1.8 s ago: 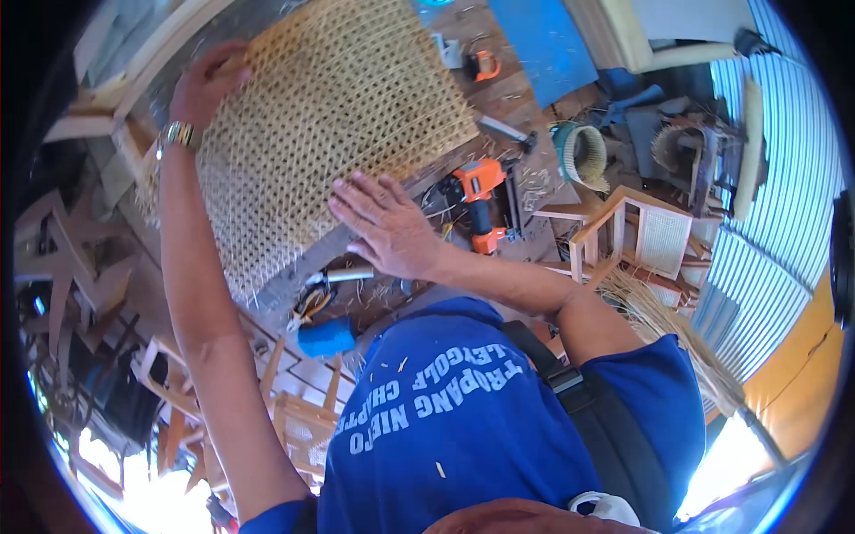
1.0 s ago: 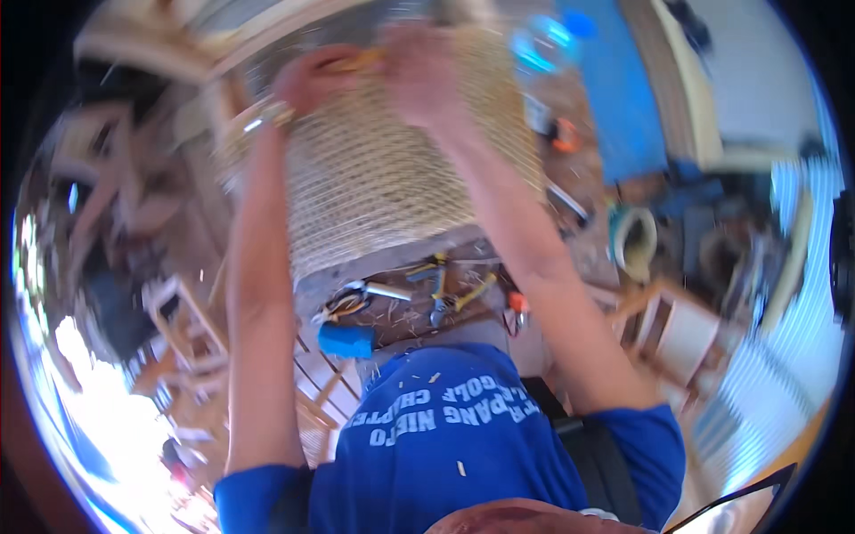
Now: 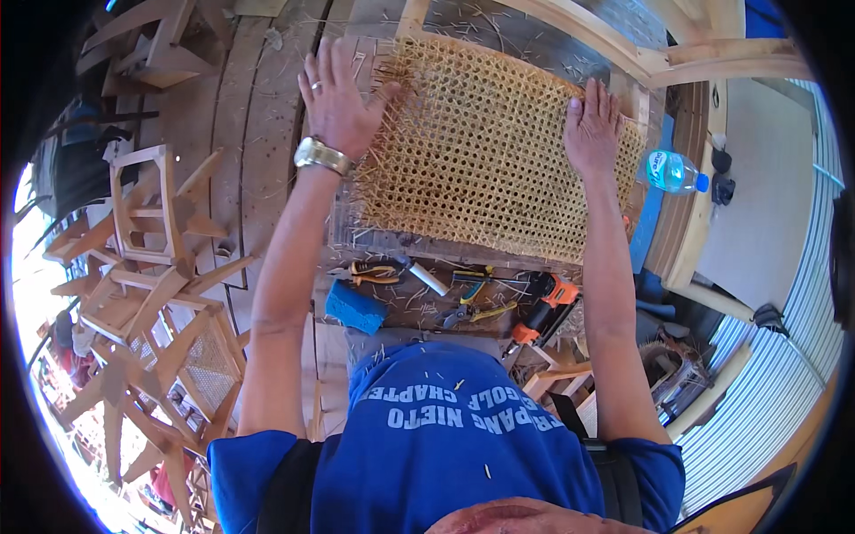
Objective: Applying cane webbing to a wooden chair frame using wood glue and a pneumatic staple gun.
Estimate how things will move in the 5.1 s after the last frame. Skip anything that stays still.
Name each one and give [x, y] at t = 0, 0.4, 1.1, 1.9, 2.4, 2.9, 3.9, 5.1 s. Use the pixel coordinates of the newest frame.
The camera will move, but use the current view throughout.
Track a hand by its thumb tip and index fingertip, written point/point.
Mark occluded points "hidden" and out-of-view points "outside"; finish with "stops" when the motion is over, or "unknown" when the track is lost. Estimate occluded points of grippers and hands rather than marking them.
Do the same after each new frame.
woven cane webbing sheet: [488, 150] [487, 150] [485, 149] [498, 155] [491, 160] [434, 152] [493, 153] [494, 152]
left hand: [398, 83]/[352, 39] [389, 63]/[379, 59] [414, 71]/[399, 59] [410, 67]/[390, 56] [365, 62]/[348, 54] [343, 54]/[329, 49] [384, 60]/[372, 55] [396, 65]/[382, 52]

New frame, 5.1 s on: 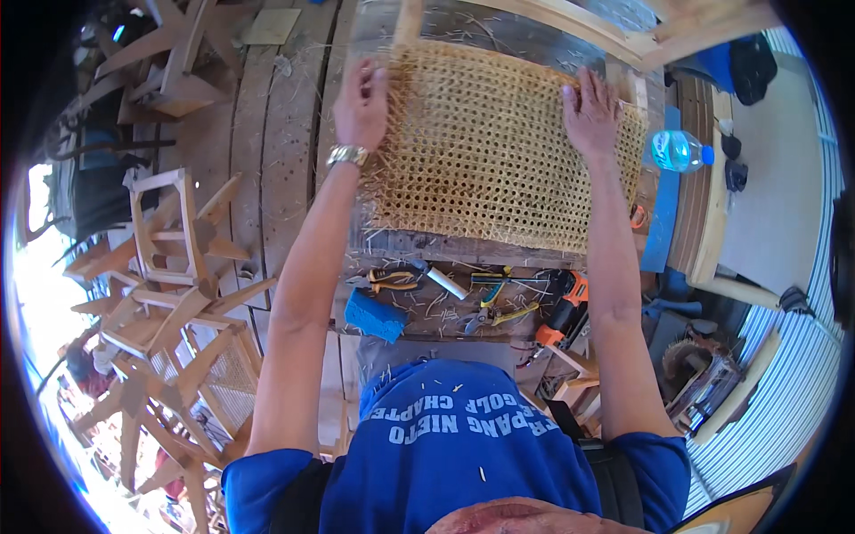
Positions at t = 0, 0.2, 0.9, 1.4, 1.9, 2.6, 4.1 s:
woven cane webbing sheet: [497, 150] [501, 151] [512, 157] [504, 164] [509, 171] [507, 175] [514, 170]
left hand: [393, 74]/[379, 64] [444, 56]/[433, 33] [498, 76]/[498, 61] [499, 65]/[500, 50] [493, 72]/[494, 59] [487, 59]/[487, 45] [505, 63]/[503, 50]

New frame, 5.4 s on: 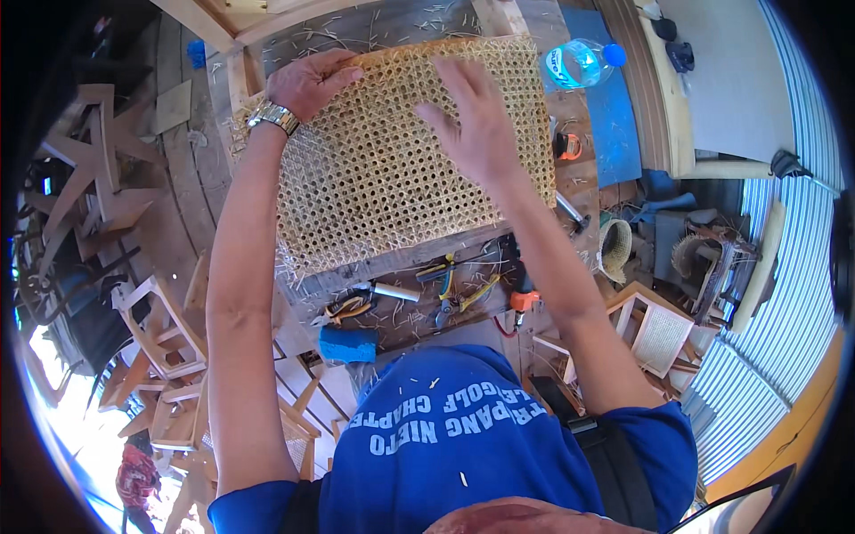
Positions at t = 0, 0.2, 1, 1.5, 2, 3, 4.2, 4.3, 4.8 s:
orange pneumatic staple gun: [522, 283] [522, 283] [534, 262] [577, 280] [461, 124] [442, 102] [405, 111] [396, 109] [393, 107]
left hand: [358, 73]/[349, 57] [357, 75]/[348, 57] [337, 68]/[333, 51] [362, 68]/[350, 53] [373, 69]/[362, 53] [375, 70]/[363, 52] [379, 67]/[370, 51] stops
right hand: [415, 112]/[433, 67] [387, 68]/[400, 32] [513, 280]/[534, 267] [565, 285]/[569, 281] [456, 136]/[470, 138] [440, 107]/[452, 110] [412, 117]/[423, 119] [410, 119]/[420, 120] [404, 120]/[412, 120]

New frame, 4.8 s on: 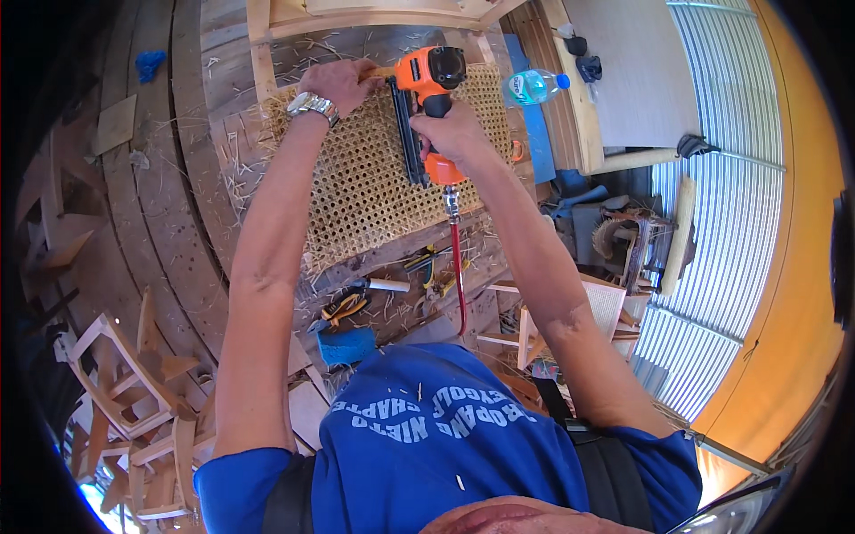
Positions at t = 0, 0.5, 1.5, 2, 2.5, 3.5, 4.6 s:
woven cane webbing sheet: [385, 163] [390, 160] [391, 160] [405, 152] stops
orange pneumatic staple gun: [429, 109] [430, 114] [415, 109] [544, 310] [561, 277] [506, 258] [502, 247]
left hand: [381, 78]/[372, 65] [368, 65]/[359, 64] [371, 69]/[366, 66] [359, 58]/[357, 44] [459, 151]/[435, 118] [418, 269]/[405, 252] [414, 220]/[419, 203]
right hand: [415, 124]/[420, 125] [413, 124]/[420, 127] [399, 125]/[408, 125] [535, 312]/[540, 299] [555, 278]/[561, 270] [505, 278]/[513, 249] [481, 170]/[491, 164]

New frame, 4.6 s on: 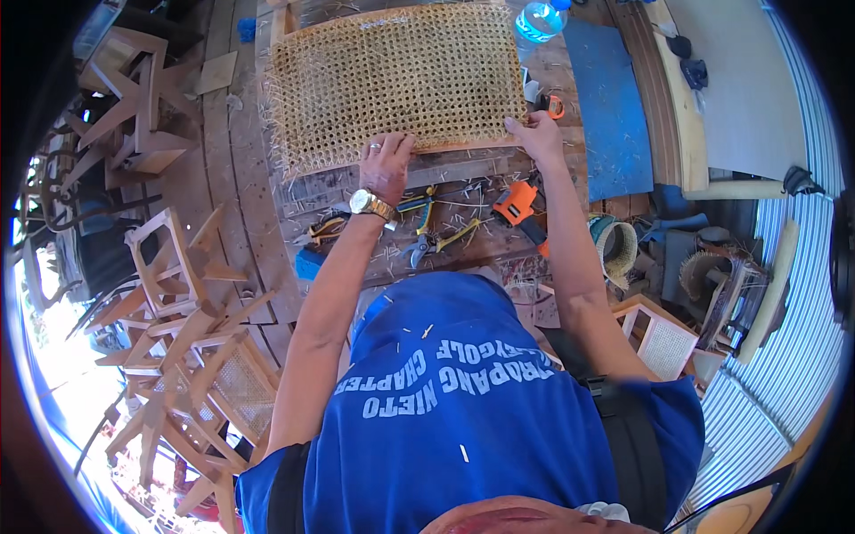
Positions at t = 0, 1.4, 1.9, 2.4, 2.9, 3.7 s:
left hand: [409, 155]/[412, 137] [301, 160]/[293, 174] [302, 162]/[291, 179] [301, 167]/[274, 174] [330, 32]/[313, 20] [324, 47]/[314, 44]
right hand: [507, 121]/[527, 121] [512, 130]/[530, 136] [514, 136]/[530, 144] [514, 140]/[530, 148] [513, 139]/[532, 149] [511, 144]/[533, 155]

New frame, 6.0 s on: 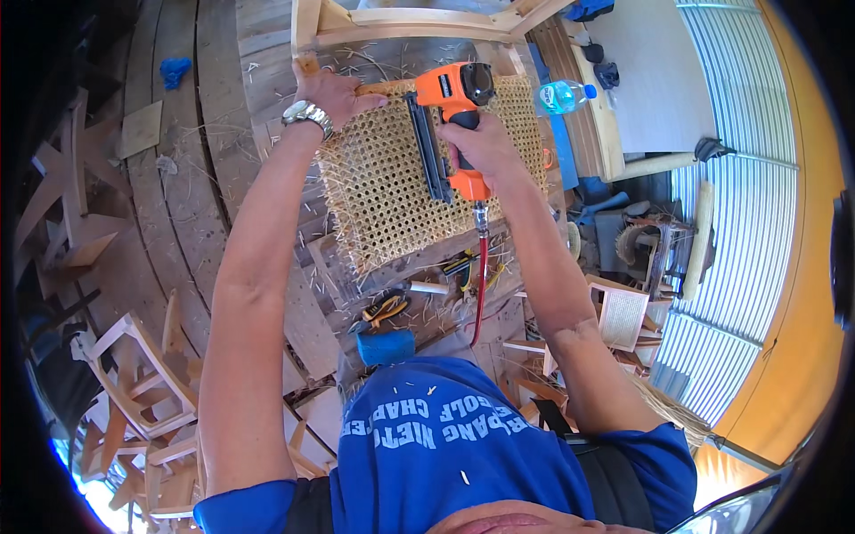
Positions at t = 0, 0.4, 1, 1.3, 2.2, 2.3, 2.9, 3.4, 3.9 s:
orange pneumatic staple gun: [454, 128] [448, 125] [443, 131] [432, 127] [417, 128] [416, 128] [405, 131] [395, 129] [388, 131]
left hand: [386, 99]/[349, 99] [388, 101]/[357, 88] [372, 80]/[350, 85] [366, 74]/[349, 82] [366, 74]/[350, 87] [367, 72]/[351, 85] [321, 51]/[294, 63] stops
right hand: [440, 132]/[446, 135] [435, 129]/[441, 131] [430, 135]/[433, 138] [416, 130]/[422, 133] [403, 131]/[408, 137] [401, 132]/[407, 137] [391, 136]/[394, 136] [382, 138]/[388, 138] [370, 137]/[378, 139]

